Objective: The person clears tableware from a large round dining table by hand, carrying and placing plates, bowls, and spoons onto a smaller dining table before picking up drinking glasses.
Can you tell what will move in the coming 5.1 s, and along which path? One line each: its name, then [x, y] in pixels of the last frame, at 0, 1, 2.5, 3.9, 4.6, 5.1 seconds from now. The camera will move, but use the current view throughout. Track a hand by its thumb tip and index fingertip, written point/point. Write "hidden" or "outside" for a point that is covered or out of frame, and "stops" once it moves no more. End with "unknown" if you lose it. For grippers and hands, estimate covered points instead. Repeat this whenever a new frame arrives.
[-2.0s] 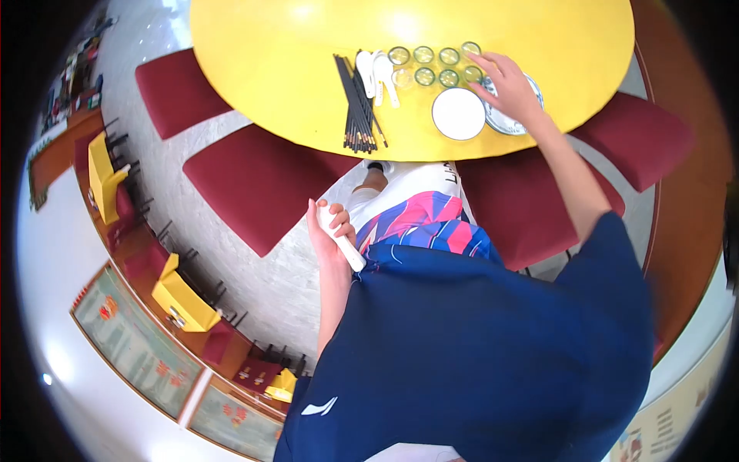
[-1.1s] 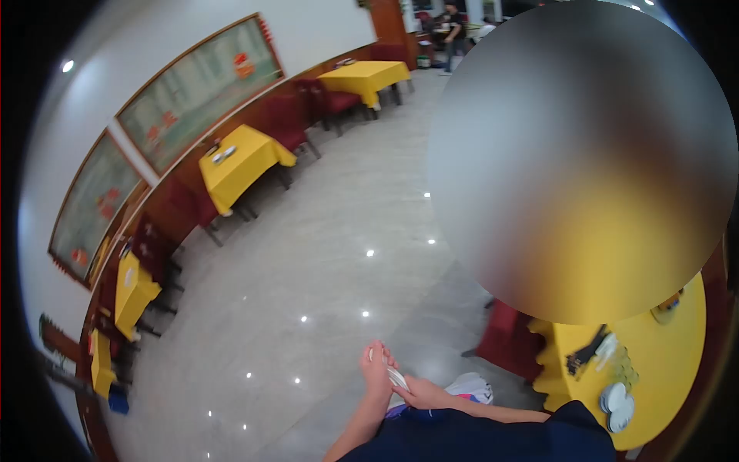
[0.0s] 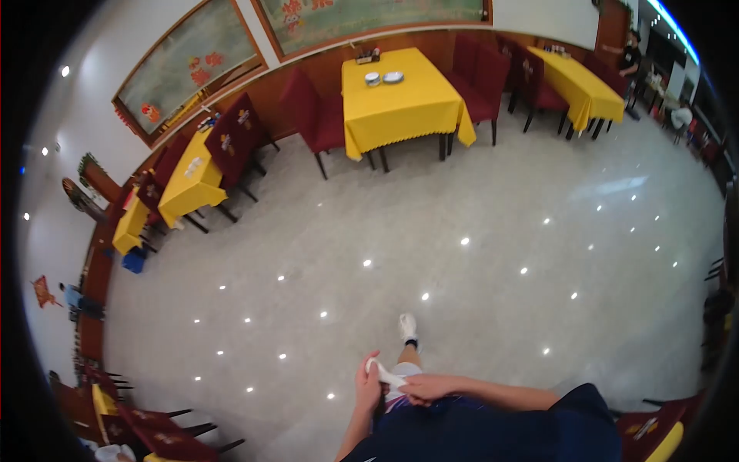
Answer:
stack of white ceramic spoons: [387, 375] [396, 64] [383, 66] [374, 63] hidden hidden
left hand: [375, 363]/[378, 355] [396, 112]/[394, 113] [386, 84]/[382, 85] [428, 141]/[425, 145] [433, 367]/[440, 378] outside
right hand: [399, 388]/[413, 399] [408, 114]/[414, 120] [387, 85]/[393, 87] [357, 218]/[357, 220] [349, 384]/[347, 403] outside

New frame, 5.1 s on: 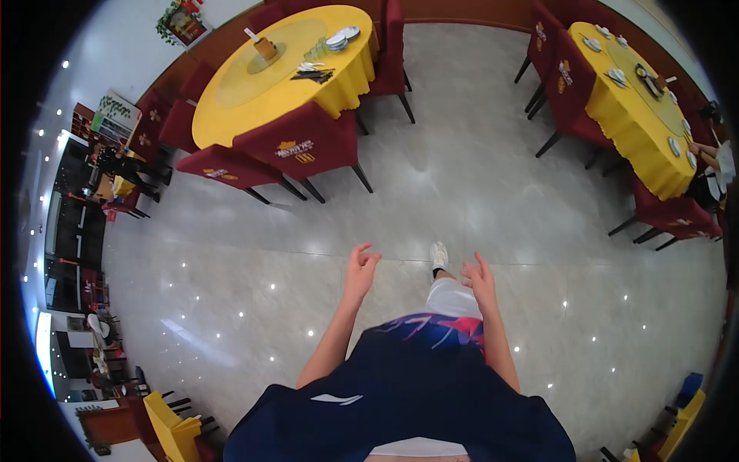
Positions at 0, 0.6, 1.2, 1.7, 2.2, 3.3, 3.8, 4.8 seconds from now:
pair of clear drinking glasses: hidden [324, 43] [324, 43] [324, 43] [324, 43] [342, 14] [345, 14] [341, 6]
left hand: [374, 256]/[370, 245] [341, 113]/[342, 112] [302, 56]/[301, 57] [309, 37]/[309, 33] [313, 35]/[311, 34] [331, 42]/[322, 41] stops
right hand: [469, 266]/[475, 253] [403, 78]/[405, 78] [339, 22]/[335, 20] [328, 38]/[317, 39] [326, 43]/[318, 43] [343, 12]/[341, 12] [348, 10]/[345, 12] [336, 2]/[330, 8]

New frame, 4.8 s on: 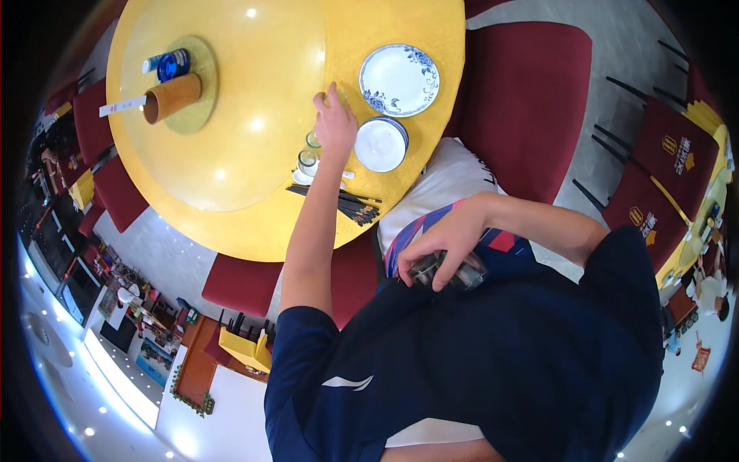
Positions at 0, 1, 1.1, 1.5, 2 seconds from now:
pair of clear drinking glasses: [448, 270] [436, 155] [437, 154] [441, 159] [371, 213]
pair of clear drinking glasses: [338, 106] [320, 107] [322, 127] [360, 194] [386, 301]
left hand: [349, 107]/[333, 87] [310, 100]/[304, 85] [303, 124]/[304, 100] [335, 178]/[351, 146] [354, 300]/[366, 269]
right hand: [439, 290]/[413, 287] [450, 112]/[407, 111] [450, 115]/[407, 110] [443, 120]/[409, 117] [348, 181]/[328, 196]

